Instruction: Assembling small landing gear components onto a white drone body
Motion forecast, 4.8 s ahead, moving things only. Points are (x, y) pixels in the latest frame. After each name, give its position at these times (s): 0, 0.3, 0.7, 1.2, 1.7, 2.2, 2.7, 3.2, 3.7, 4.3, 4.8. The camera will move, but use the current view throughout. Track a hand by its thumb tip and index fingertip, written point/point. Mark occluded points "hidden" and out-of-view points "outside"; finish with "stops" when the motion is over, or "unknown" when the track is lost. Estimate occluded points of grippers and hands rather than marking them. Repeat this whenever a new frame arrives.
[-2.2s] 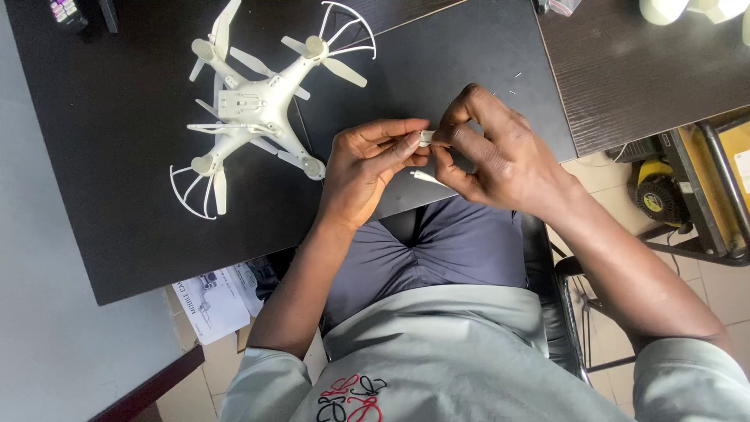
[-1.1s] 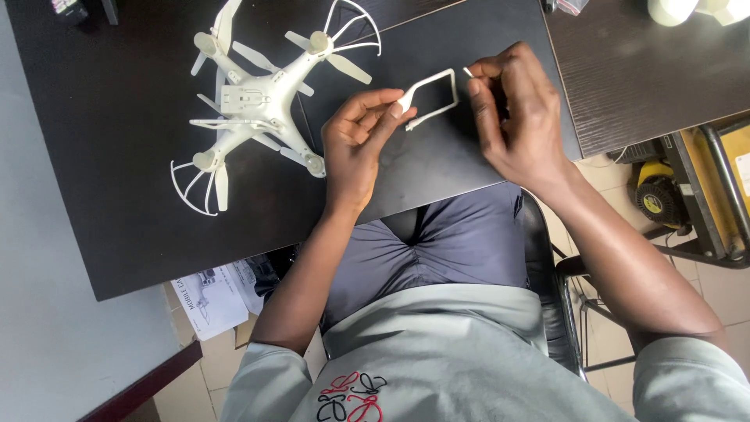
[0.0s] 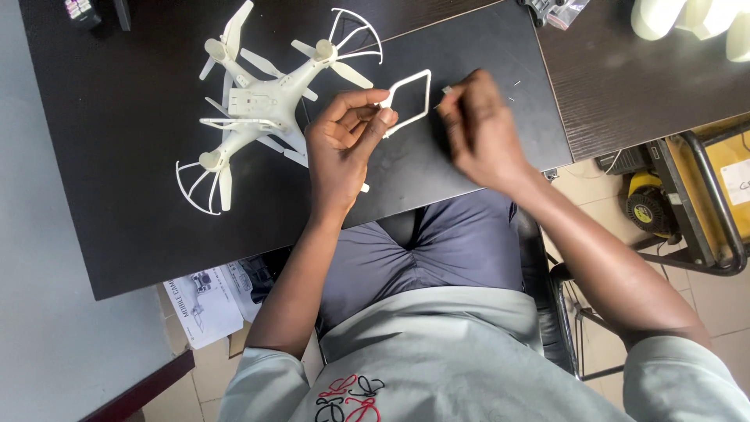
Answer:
white U-shaped landing gear: (428, 84) (437, 90) (437, 93) (445, 99) (452, 103) (448, 154) (463, 138) (465, 184) (466, 192) (467, 194) (435, 143)
small black screwdriver: (459, 103) (549, 64) (538, 83) (558, 74) (525, 84) (473, 129) (481, 135) (478, 143) (476, 150) stops
left hand: (388, 113)/(384, 99) (394, 117)/(394, 104) (397, 114)/(395, 98) (399, 112)/(401, 103) (406, 118)/(406, 106) (426, 146)/(433, 133) (421, 141)/(426, 138) (415, 133)/(421, 139) (423, 144)/(429, 147) (423, 149)/(431, 150) (423, 152)/(435, 136)
right hand: (448, 104)/(450, 108) (528, 62)/(526, 65) (516, 82)/(521, 83) (524, 87)/(524, 75) (495, 90)/(493, 94) (453, 131)/(454, 121) (446, 140)/(445, 114) (445, 135)/(454, 133) (443, 137)/(448, 142) (435, 142)/(439, 143) (438, 145)/(446, 138)

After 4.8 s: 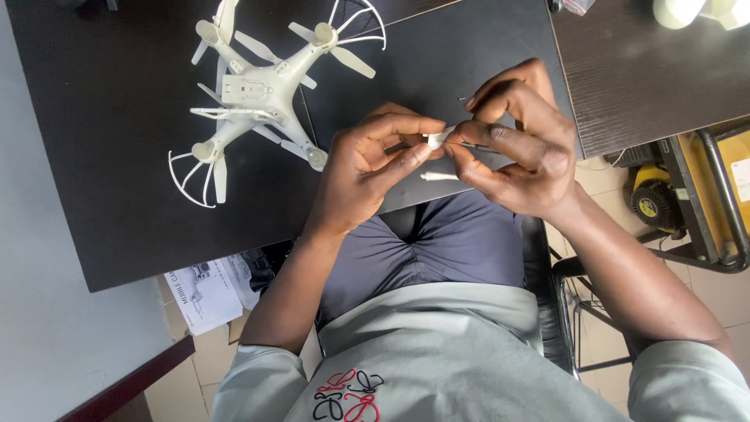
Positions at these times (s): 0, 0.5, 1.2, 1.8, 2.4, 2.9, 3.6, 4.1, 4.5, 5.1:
white U-shaped landing gear: (441, 138) (443, 136) (448, 131) (449, 137) (446, 134) (437, 109) (439, 66) (436, 30) (451, 47) (454, 82)
small black screwdriver: (480, 149) (484, 150) (482, 155) (485, 152) (480, 152) (463, 132) (432, 154) (420, 153) (485, 137) (524, 113)
left hand: (427, 148)/(441, 131) (432, 143)/(445, 124) (427, 137)/(437, 125) (430, 141)/(444, 128) (427, 139)/(438, 125) (416, 117)/(422, 106) (378, 95)/(385, 72) (392, 117)/(390, 93) (406, 120)/(404, 104) (412, 132)/(413, 127)
right hand: (444, 141)/(453, 133) (448, 136)/(459, 135) (447, 136)/(465, 146) (449, 149)/(460, 146) (449, 146)/(475, 153) (439, 125)/(442, 116) (413, 157)/(417, 149) (411, 154)/(424, 147) (471, 136)/(479, 130) (511, 114)/(501, 104)

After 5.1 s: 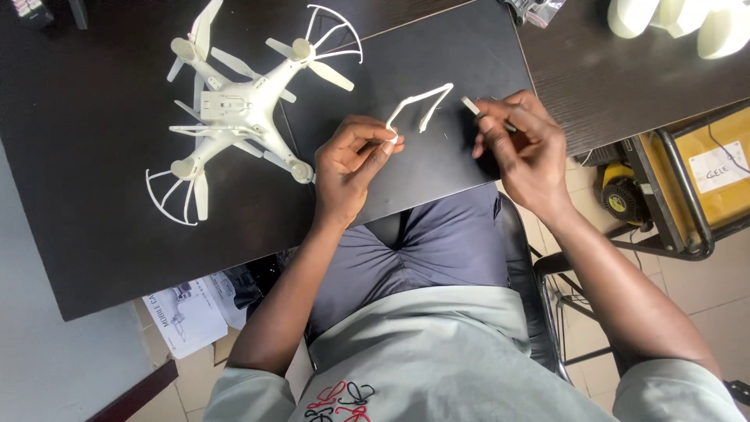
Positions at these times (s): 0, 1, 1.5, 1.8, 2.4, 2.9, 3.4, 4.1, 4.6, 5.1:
white U-shaped landing gear: (429, 94) (422, 90) (422, 90) (423, 89) (426, 87) (425, 87) (424, 87) (422, 89) (405, 86) (411, 88)
small black screwdriver: (495, 121) (538, 106) (547, 96) (563, 77) (543, 89) (540, 89) (520, 95) (486, 93) (426, 131) (434, 123)
right hand: (483, 122)/(474, 113) (518, 96)/(519, 98) (529, 88)/(521, 83) (548, 70)/(533, 116) (536, 85)/(528, 82) (519, 80)/(515, 79) (501, 91)/(492, 86) (469, 103)/(481, 96) (397, 129)/(394, 126) (418, 133)/(403, 113)

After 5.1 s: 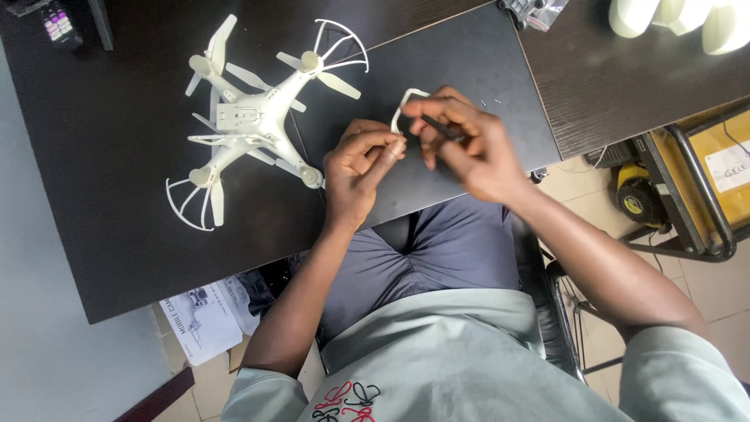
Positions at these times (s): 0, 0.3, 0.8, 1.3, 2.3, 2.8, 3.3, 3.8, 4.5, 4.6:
white U-shaped landing gear: (414, 93) (421, 97) (416, 118) (415, 120) (416, 122) (417, 121) (420, 120) (419, 109) stops
small black screwdriver: (436, 124) (455, 118) (452, 124) (448, 123) (445, 135) (445, 136) (446, 137) (440, 137) stops
right hand: (421, 135)/(406, 116) (437, 125)/(426, 118) (424, 139)/(426, 127) (430, 126)/(433, 127) (421, 140)/(427, 136) (423, 139)/(420, 139) (421, 142)/(423, 137) (418, 139)/(420, 136) (412, 141)/(418, 143) (412, 141)/(417, 143)

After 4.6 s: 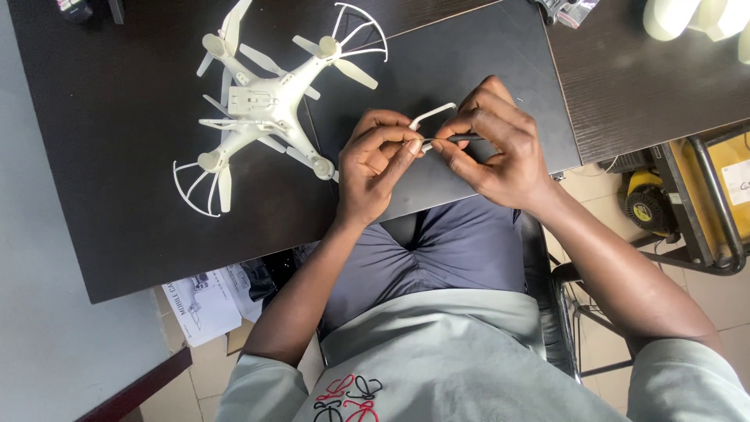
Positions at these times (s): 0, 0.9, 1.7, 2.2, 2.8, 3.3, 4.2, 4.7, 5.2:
white U-shaped landing gear: (445, 107) (443, 117) (446, 127) (443, 120) (427, 137) (440, 126) (435, 131) stops
small black screwdriver: (458, 138) (467, 148) (469, 155) (463, 149) (462, 155) (464, 152) (461, 148) (462, 149) (450, 150)
left hand: (416, 144)/(419, 136) (421, 148)/(424, 140) (430, 160)/(432, 146) (423, 152)/(423, 125) (419, 143)/(420, 124) (410, 143)/(409, 119) (420, 152)/(422, 129) stops
right hand: (433, 137)/(437, 139) (435, 142)/(438, 145) (434, 147)/(437, 149) (435, 135)/(435, 137) (433, 136)/(440, 145) (442, 134)/(445, 139) (425, 142)/(441, 148) (427, 144)/(447, 157) (427, 144)/(449, 157)

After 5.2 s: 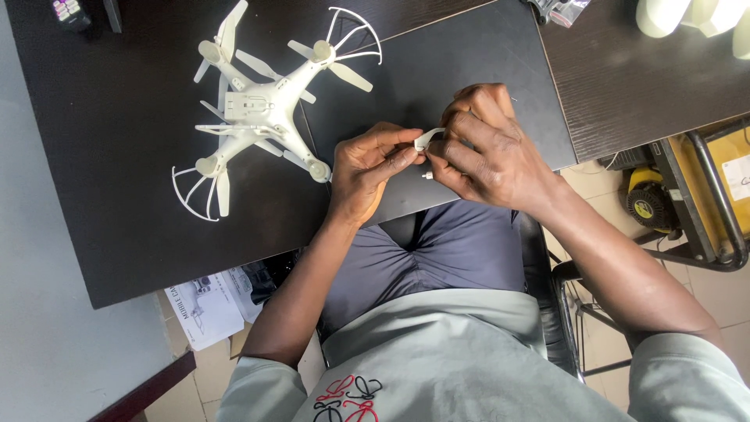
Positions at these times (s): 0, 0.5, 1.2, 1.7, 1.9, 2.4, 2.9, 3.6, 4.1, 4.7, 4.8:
white U-shaped landing gear: (430, 134) (430, 133) (429, 131) (428, 128) (432, 121) (439, 97) (427, 81) (405, 74) (415, 75) (421, 82) (424, 82)
small black screwdriver: (445, 150) (445, 149) (453, 152) (450, 148) (459, 140) (460, 119) (476, 111) (437, 143) (439, 137) (446, 133) (447, 127)
left hand: (416, 154)/(417, 130) (418, 152)/(417, 131) (417, 151)/(416, 132) (414, 146)/(415, 129) (408, 143)/(412, 131) (403, 139)/(405, 127) (389, 131)/(388, 127) (392, 128)/(390, 120) stops
right hand: (422, 145)/(445, 157) (428, 141)/(449, 155) (439, 144)/(450, 153) (438, 144)/(444, 151) (448, 134)/(444, 137) (452, 117)/(448, 111) (464, 107)/(462, 106) (429, 147)/(434, 142) (433, 146)/(444, 136) (442, 149)/(446, 140) (440, 141)/(446, 132)

